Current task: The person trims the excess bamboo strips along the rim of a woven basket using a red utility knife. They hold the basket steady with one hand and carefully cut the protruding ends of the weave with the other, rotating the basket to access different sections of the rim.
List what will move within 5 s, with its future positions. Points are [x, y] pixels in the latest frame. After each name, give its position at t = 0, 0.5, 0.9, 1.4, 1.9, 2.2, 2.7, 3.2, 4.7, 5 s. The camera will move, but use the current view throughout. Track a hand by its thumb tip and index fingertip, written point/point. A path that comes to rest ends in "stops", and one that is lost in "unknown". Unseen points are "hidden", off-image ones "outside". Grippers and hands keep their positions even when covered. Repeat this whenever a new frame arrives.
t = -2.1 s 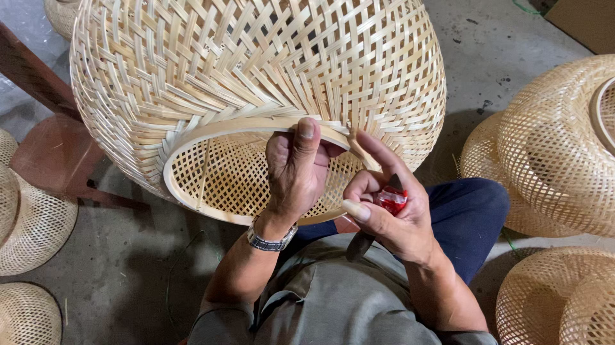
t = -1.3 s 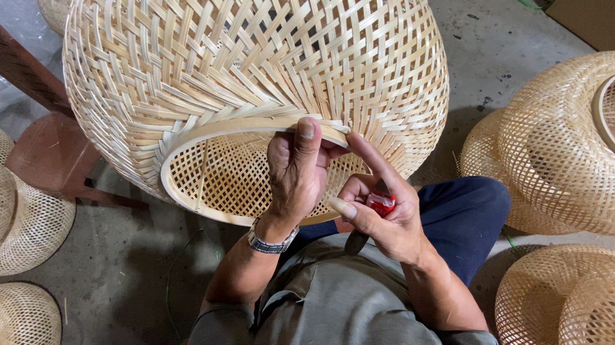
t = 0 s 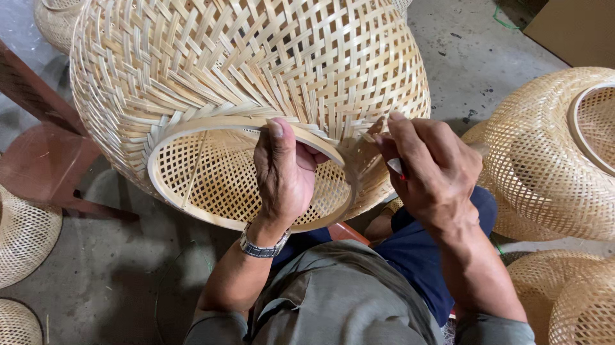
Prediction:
large round woven bamboo basket: [250, 96] [260, 105] [264, 105] [271, 106] [273, 106] [273, 107] [269, 107] [264, 108] hidden [279, 121]
knife with red-wrapped blade and wooden handle: [406, 172] [458, 151] [456, 152] [450, 163] [466, 167] [469, 168] [460, 173] [452, 177] [416, 229] [419, 224]
left hand: [274, 125]/[302, 128] [278, 130]/[303, 136] [279, 130]/[306, 141] [292, 132]/[313, 146] [295, 135]/[317, 147] [296, 135]/[317, 145] [331, 160]/[325, 169] [342, 154]/[334, 157] unknown
right hand: [380, 138]/[394, 116] [382, 141]/[390, 120] [381, 142]/[389, 119] [382, 154]/[393, 139] [394, 157]/[393, 137] [394, 151]/[393, 138] [392, 156]/[392, 139] [387, 167]/[383, 143] [430, 202]/[405, 189] [436, 199]/[411, 178]

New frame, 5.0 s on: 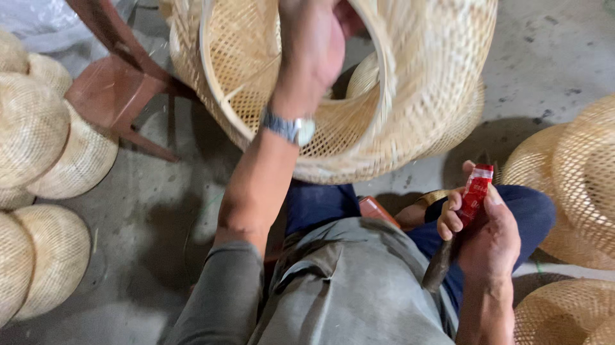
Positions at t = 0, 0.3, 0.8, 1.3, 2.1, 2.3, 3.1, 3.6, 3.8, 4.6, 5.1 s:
large round woven bamboo basket: [341, 72] [351, 54] [348, 56] [349, 54] [351, 53] [352, 50] [338, 50] [335, 51] [337, 52] [344, 53] [343, 53]
knife with red-wrapped blade and wooden handle: [464, 216] [489, 168] [491, 173] [490, 173] [487, 176] [480, 186] [452, 187] [449, 189] [449, 190] [452, 194] [442, 192]
left hand: outside [425, 91]/[420, 95] [435, 116]/[432, 109] [428, 122]/[424, 120] [431, 111]/[418, 139] [426, 104]/[407, 139] [424, 106]/[404, 136] [420, 107]/[403, 134] [419, 108]/[407, 129] [425, 104]/[425, 103] [422, 108]/[421, 104]
right hand: [494, 193]/[468, 165] [468, 184]/[486, 149] [455, 176]/[455, 132] [456, 180]/[453, 128] [457, 177]/[446, 128] [448, 192]/[448, 144] [417, 187]/[441, 126] [413, 188]/[418, 185] [411, 187]/[418, 185] [416, 195]/[440, 130] [405, 197]/[429, 131]

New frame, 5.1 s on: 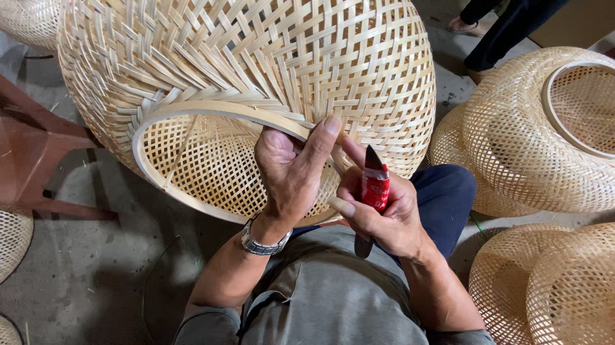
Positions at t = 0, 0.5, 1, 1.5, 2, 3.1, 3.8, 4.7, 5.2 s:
large round woven bamboo basket: [246, 91] [249, 91] [249, 89] [252, 90] [258, 91] [252, 89] [253, 91] [258, 94] [261, 95]
knife with red-wrapped blade and wooden handle: [373, 196] [382, 202] [374, 202] [400, 189] [404, 194] [395, 185] [443, 145] [446, 137] [430, 153]
left hand: [331, 127]/[330, 123] [337, 122]/[329, 112] [336, 122]/[332, 116] [348, 137]/[332, 113] [357, 143]/[350, 126] [350, 134]/[342, 135] [340, 128]/[323, 120] [273, 100]/[278, 124] [264, 41]/[279, 42]
right hand: [343, 209]/[347, 143] [353, 209]/[365, 139] [348, 214]/[355, 144] [369, 202]/[379, 125] [373, 208]/[378, 124] [375, 202]/[374, 123] [413, 141]/[437, 91] [413, 128]/[440, 80] [428, 156]/[436, 119]

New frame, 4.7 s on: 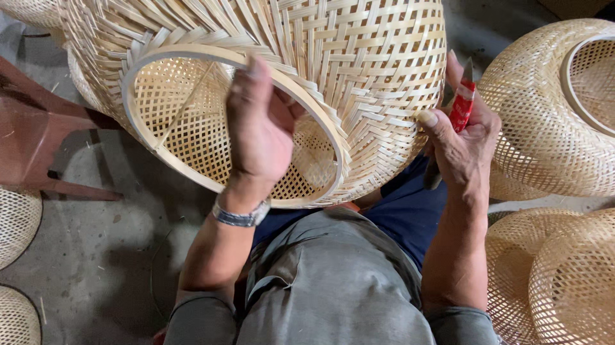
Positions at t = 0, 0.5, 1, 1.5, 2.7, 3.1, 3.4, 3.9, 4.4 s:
large round woven bamboo basket: [258, 75] [259, 73] [236, 78] [229, 77] [212, 85] [240, 82] [249, 83] [225, 85] [234, 87]
knife with red-wrapped blade and wooden handle: [455, 120] [437, 137] [384, 160] [366, 144] [433, 116] [439, 127] [439, 139] [424, 138] [416, 156]
left hand: [272, 80]/[278, 106] [261, 14]/[277, 15] [257, 34]/[271, 28] [264, 40]/[281, 49] [255, 46]/[273, 40] [273, 84]/[287, 94] [312, 89]/[302, 70] [315, 111]/[303, 77] [339, 132]/[317, 86]
right hand: [420, 110]/[451, 60] [436, 140]/[445, 101] [371, 162]/[396, 107] [360, 148]/[375, 106] [406, 115]/[440, 61] [395, 152]/[441, 55] [391, 150]/[447, 66] [412, 139]/[429, 99] [393, 158]/[411, 118]

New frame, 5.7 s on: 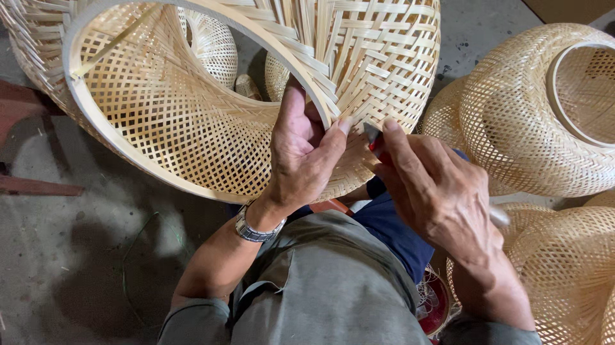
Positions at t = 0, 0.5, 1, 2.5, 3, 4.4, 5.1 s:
large round woven bamboo basket: [226, 72] [226, 70] [230, 70] [242, 68] [246, 66] [254, 60] [237, 66]
knife with red-wrapped blade and wooden handle: [413, 163] [411, 168] [408, 169] [391, 173] [444, 154] [383, 174] [435, 156]
left hand: [344, 124]/[325, 70] [341, 126]/[313, 68] [341, 133]/[316, 71] [338, 126]/[340, 121] [334, 130]/[336, 123] [284, 1]/outside [262, 58]/[251, 19]
right hand: [374, 168]/[388, 119] [382, 147]/[399, 130] [378, 149]/[384, 125] [372, 145]/[387, 122] [395, 146]/[457, 92] [345, 174]/[377, 110] [379, 157]/[443, 89]

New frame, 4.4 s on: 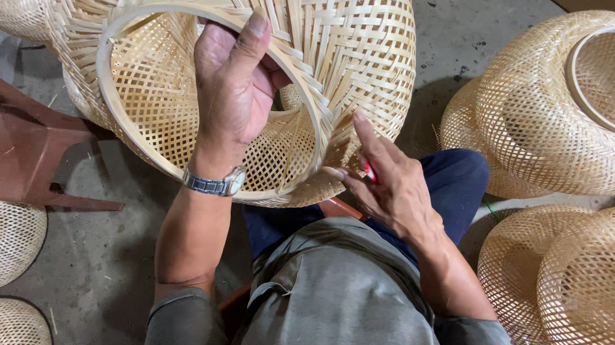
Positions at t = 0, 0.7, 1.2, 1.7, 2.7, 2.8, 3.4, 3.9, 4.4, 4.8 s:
large round woven bamboo basket: [238, 77] [223, 83] [243, 85] [237, 86] [244, 85] [243, 85] [251, 84] [244, 89] [249, 90] [250, 89]
knife with red-wrapped blade and wooden handle: [372, 172] [420, 152] [413, 139] [411, 137] [411, 141] [411, 140] [392, 168] [378, 170] [403, 158] [405, 158]
left hand: [256, 24]/[266, 1] [243, 74]/[233, 41] [303, 135]/[297, 100] [314, 133]/[300, 100] [298, 118]/[303, 108] [297, 114]/[303, 107] [317, 107]/[325, 94] [332, 123]/[320, 92] [334, 128]/[327, 95] [335, 130]/[327, 95]
right hand: [337, 175]/[359, 112] [368, 156]/[420, 87] [366, 153]/[411, 73] [364, 146]/[410, 68] [363, 147]/[411, 73] [362, 147]/[411, 74] [360, 162]/[364, 122] [358, 165]/[347, 127] [360, 160]/[336, 121] [360, 166]/[334, 124]

